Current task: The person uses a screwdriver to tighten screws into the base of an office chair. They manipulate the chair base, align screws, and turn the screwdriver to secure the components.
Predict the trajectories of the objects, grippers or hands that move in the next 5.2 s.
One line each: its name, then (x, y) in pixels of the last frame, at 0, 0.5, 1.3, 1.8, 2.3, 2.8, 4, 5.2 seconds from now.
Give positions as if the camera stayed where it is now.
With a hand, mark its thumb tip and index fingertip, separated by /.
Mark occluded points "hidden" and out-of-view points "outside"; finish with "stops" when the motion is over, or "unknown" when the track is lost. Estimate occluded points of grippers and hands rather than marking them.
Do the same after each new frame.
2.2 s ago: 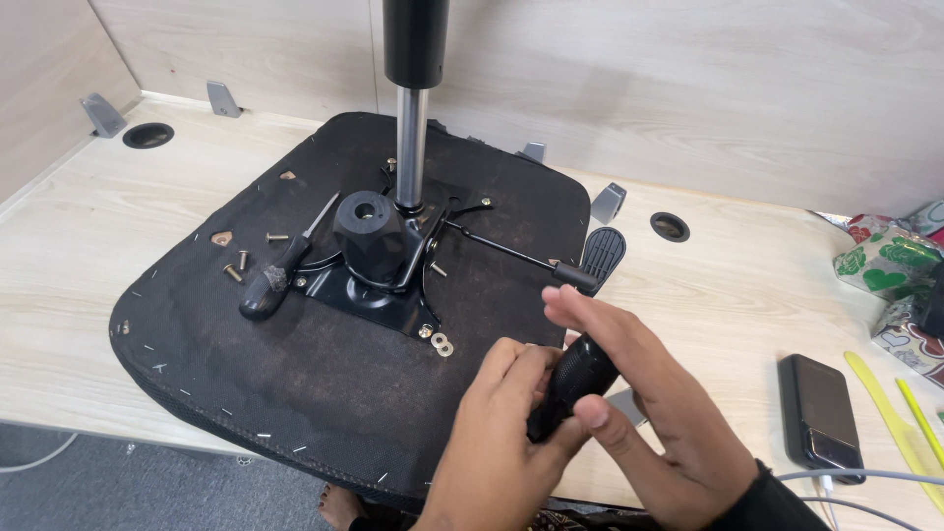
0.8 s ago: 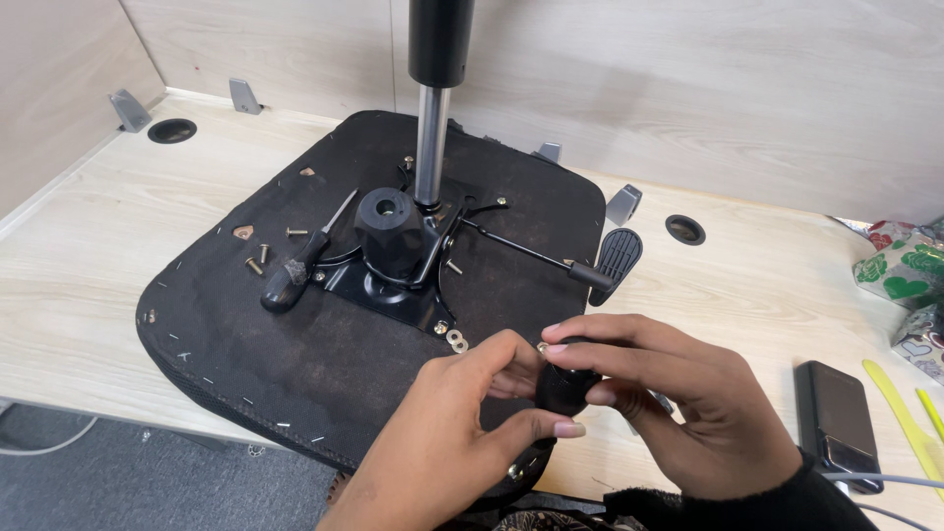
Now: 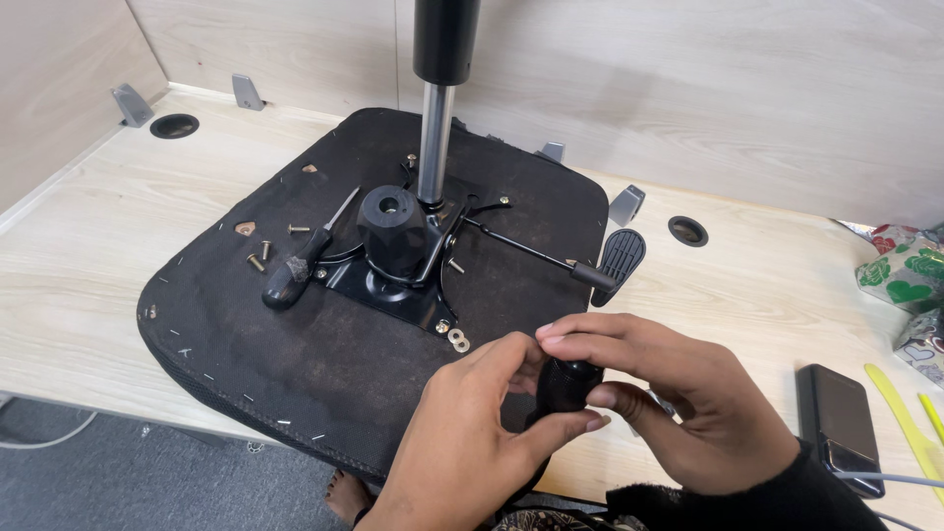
screwdriver with glossy black handle: (565, 385) (549, 387) (561, 376) (574, 389) (580, 388) (583, 383) (565, 405) (578, 391)
left hand: (597, 423)/(543, 376) (580, 423)/(546, 366) (565, 420)/(569, 373) (585, 439)/(576, 395) (574, 441)/(576, 396) (568, 428)/(559, 381) (553, 448)/(546, 388) (579, 447)/(569, 371)
right hand: (597, 398)/(550, 343) (581, 400)/(536, 343) (545, 406)/(546, 321) (583, 419)/(553, 319) (584, 422)/(564, 332) (566, 423)/(562, 323) (565, 449)/(540, 352) (579, 418)/(560, 327)

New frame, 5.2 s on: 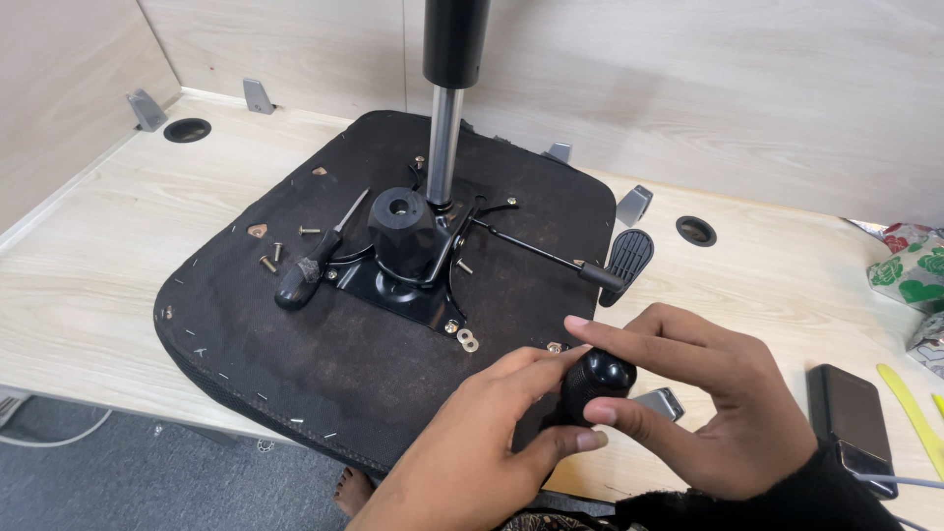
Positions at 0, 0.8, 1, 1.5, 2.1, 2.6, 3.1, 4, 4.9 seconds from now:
screwdriver with glossy black handle: (592, 386) (600, 388) (602, 386) (597, 388) (598, 404) (598, 392) (605, 380) (596, 372) (599, 383)
left hand: (593, 441)/(582, 367) (599, 440)/(609, 390) (597, 434)/(596, 397) (589, 432)/(580, 392) (581, 451)/(589, 405) (599, 441)/(581, 386) (606, 446)/(573, 382) (558, 405)/(569, 372) (599, 438)/(592, 386)
right hand: (593, 413)/(573, 323) (586, 416)/(586, 335) (592, 411)/(586, 338) (579, 418)/(599, 352) (601, 463)/(578, 350) (608, 422)/(591, 351) (599, 403)/(603, 343) (582, 400)/(580, 316) (573, 414)/(580, 318)

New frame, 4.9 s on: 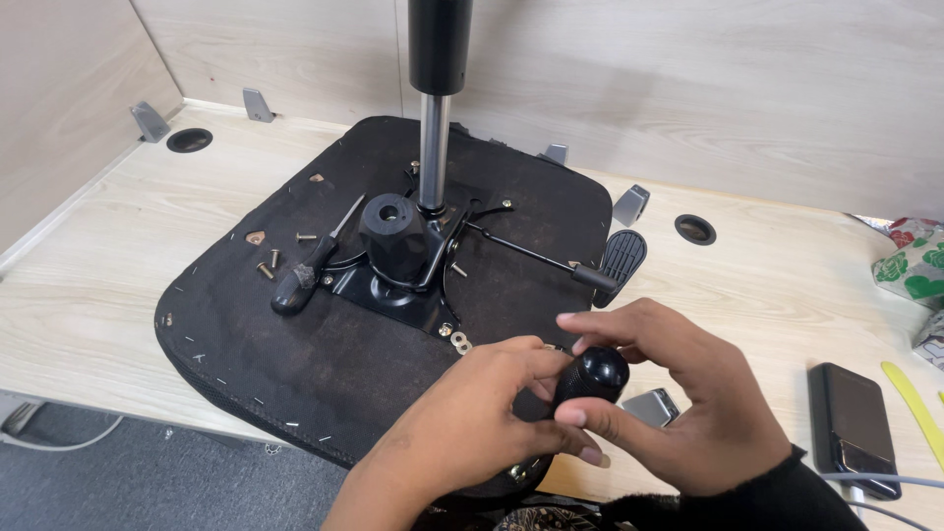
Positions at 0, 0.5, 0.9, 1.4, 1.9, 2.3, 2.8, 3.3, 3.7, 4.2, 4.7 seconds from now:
screwdriver with glossy black handle: (587, 385) (594, 383) (594, 383) (599, 402) (587, 388) (598, 393) (590, 395) (591, 394) (598, 399) stops
left hand: (588, 440)/(582, 388) (582, 428)/(594, 370) (581, 421)/(574, 381) (577, 452)/(596, 403) (587, 446)/(574, 377) (577, 442)/(596, 382) (588, 445)/(584, 376) (586, 438)/(575, 389) (582, 451)/(590, 417) (577, 452)/(575, 410) (587, 460)/(567, 406)
right hand: (561, 416)/(567, 321) (603, 408)/(575, 324) (568, 405)/(606, 349) (601, 428)/(575, 366) (588, 417)/(579, 341) (586, 427)/(571, 357) (591, 430)/(565, 350) (576, 430)/(569, 342) (599, 422)/(568, 342) (575, 441)/(574, 365) (583, 439)/(576, 371)

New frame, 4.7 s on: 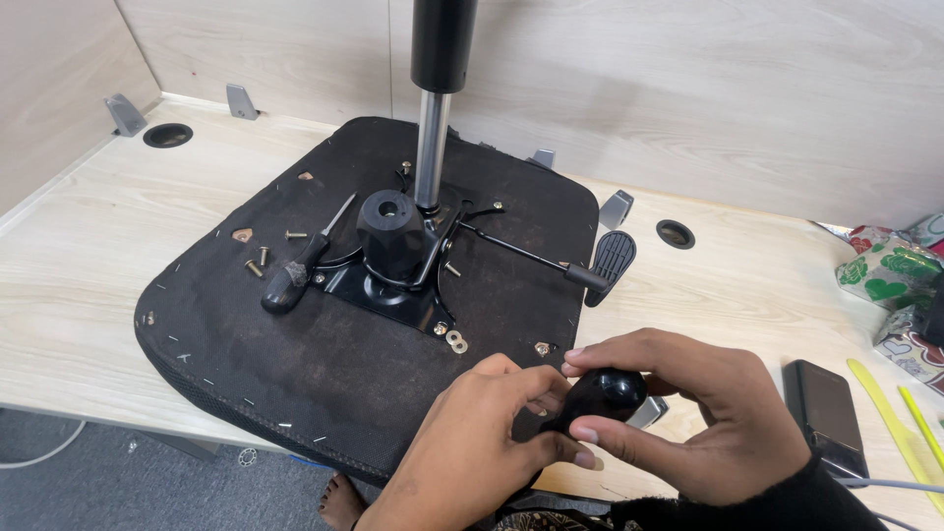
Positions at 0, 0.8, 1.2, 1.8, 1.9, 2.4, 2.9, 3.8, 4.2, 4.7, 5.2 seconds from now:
screwdriver with glossy black handle: (594, 401) (599, 395) (583, 413) (568, 391) (577, 398) (598, 391) (599, 406) (571, 399) (584, 395) (591, 401) (580, 412)
left hand: (587, 456)/(565, 404) (597, 454)/(567, 415) (590, 463)/(564, 403) (586, 448)/(543, 403) (592, 449)/(549, 402) (585, 436)/(596, 400) (586, 451)/(577, 403) (561, 454)/(558, 410) (578, 441)/(555, 406) (571, 453)/(577, 408) (561, 450)/(561, 405)
right hand: (586, 433)/(578, 367) (595, 420)/(605, 365) (591, 440)/(565, 369) (563, 435)/(565, 346) (559, 443)/(568, 358) (586, 415)/(582, 352) (598, 443)/(574, 364) (571, 436)/(544, 347) (565, 426)/(567, 339) (582, 440)/(576, 341) (583, 470)/(541, 396)

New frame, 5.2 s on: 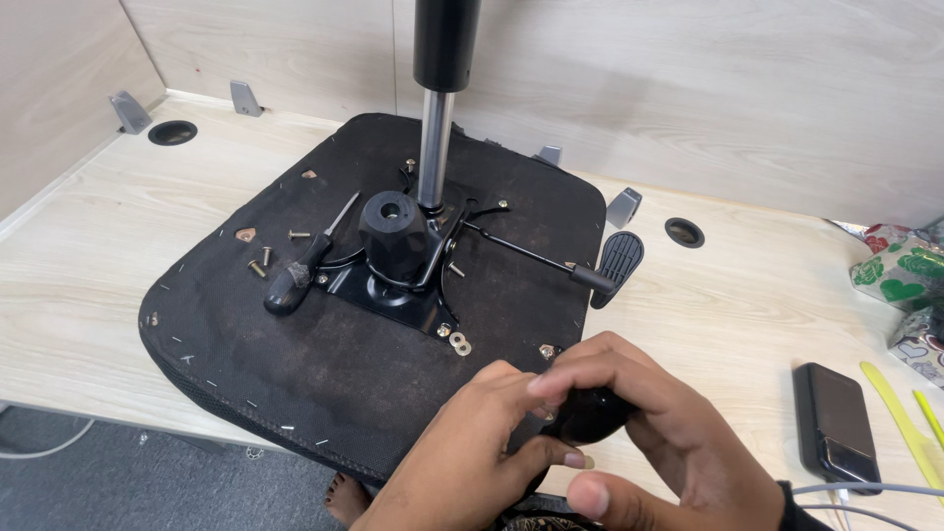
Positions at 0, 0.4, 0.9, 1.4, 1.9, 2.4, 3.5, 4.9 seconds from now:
screwdriver with glossy black handle: (586, 417) (583, 428) (578, 421) (575, 401) (572, 381) (584, 381) (584, 442) hidden
left hand: (566, 455)/(567, 409) (597, 473)/(563, 433) (598, 472)/(555, 433) (568, 469)/(572, 437) (566, 431)/(558, 386) (568, 412)/(571, 375) (607, 480)/(580, 424) (587, 477)/(585, 429)
right hand: (588, 481)/(545, 402) (622, 402)/(651, 467) (586, 387)/(568, 429) (620, 359)/(645, 463) (567, 393)/(567, 338) (589, 387)/(579, 335) (666, 360)/(682, 485) (666, 376)/(689, 485)

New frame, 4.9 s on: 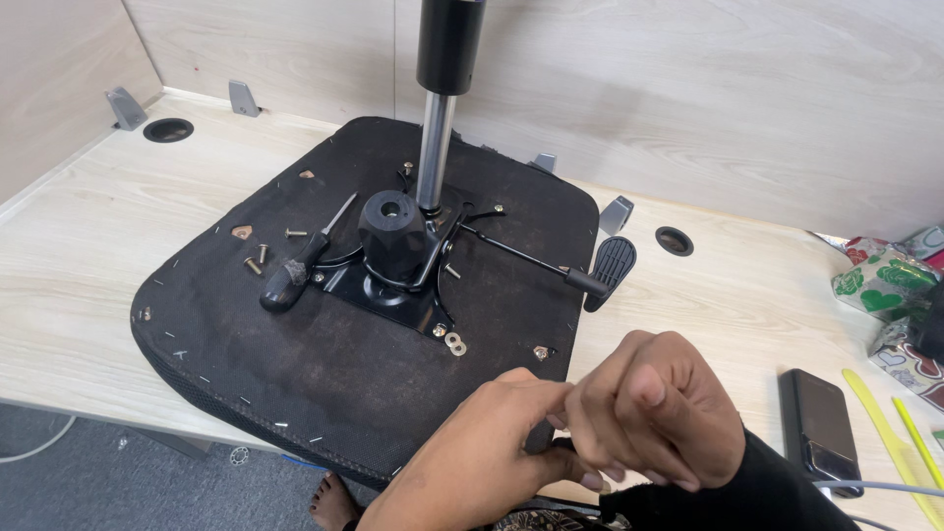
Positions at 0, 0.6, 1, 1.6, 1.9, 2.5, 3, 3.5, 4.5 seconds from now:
screwdriver with glossy black handle: hidden (590, 427) (571, 442) (577, 423) (581, 432) (582, 416) (578, 425) (574, 379) (576, 397)
left hand: (587, 472)/(583, 426) (601, 471)/(555, 411) (580, 481)/(578, 446) (598, 469)/(570, 419) (595, 470)/(589, 431) (611, 456)/(558, 395) (593, 460)/(569, 418) (589, 438)/(540, 379) (586, 448)/(555, 422)
right hand: (667, 369)/(685, 477) (638, 322)/(621, 442) (645, 354)/(671, 483) (610, 332)/(616, 428) (651, 347)/(675, 452) (607, 340)/(585, 408) (609, 334)/(620, 439) (538, 383)/(569, 383) (527, 427)/(561, 369)

